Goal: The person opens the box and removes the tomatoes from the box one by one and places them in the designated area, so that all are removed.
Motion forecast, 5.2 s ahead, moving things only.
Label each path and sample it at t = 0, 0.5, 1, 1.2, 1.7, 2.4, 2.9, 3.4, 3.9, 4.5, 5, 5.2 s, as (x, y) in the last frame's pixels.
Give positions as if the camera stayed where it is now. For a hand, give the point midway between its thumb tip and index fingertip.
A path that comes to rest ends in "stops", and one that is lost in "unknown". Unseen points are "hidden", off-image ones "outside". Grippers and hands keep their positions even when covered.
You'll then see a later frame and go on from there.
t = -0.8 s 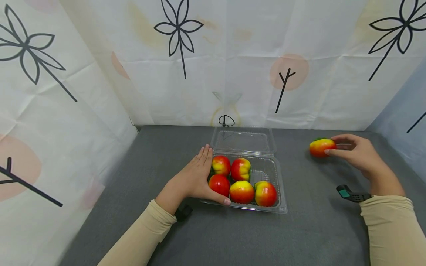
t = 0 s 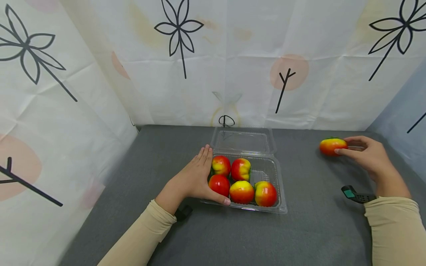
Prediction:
red and yellow tomato: (333, 147) (336, 149) (336, 149) (336, 150) (338, 150) (340, 152) (342, 156) (339, 162) stops
right hand: (341, 146) (345, 146) (345, 148) (344, 148) (345, 146) (345, 144) (344, 143) (340, 146) (340, 146) (338, 141) (326, 135) (320, 135)

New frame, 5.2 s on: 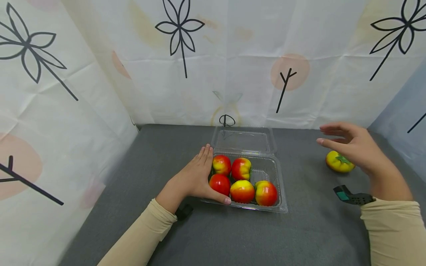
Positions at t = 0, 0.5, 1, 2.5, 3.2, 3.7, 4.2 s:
right hand: (321, 135) (306, 140) (289, 151) (258, 185) (258, 191) (258, 194) (258, 196)

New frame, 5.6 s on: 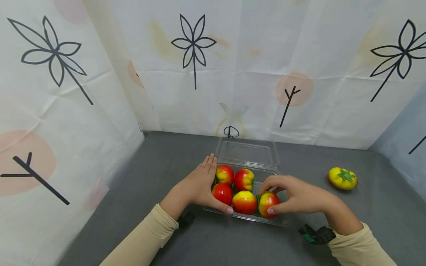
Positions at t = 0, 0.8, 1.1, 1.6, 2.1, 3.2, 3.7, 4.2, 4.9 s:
red and yellow tomato: (269, 205) (273, 199) (275, 195) (284, 186) (291, 179) (300, 173) (303, 172) (306, 172) (306, 170)
right hand: (263, 204) (269, 197) (273, 192) (282, 184) (290, 178) (303, 170) (305, 168) stops

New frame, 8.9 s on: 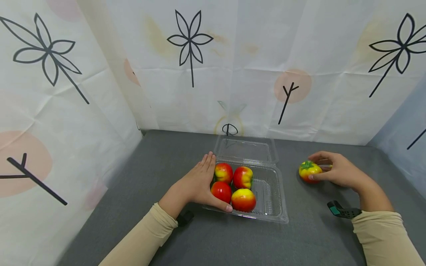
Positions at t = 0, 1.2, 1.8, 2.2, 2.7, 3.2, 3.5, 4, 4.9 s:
right hand: (308, 168) (308, 163) (301, 161) (294, 163) (283, 166) (271, 174) (264, 180) (260, 184) (254, 192)

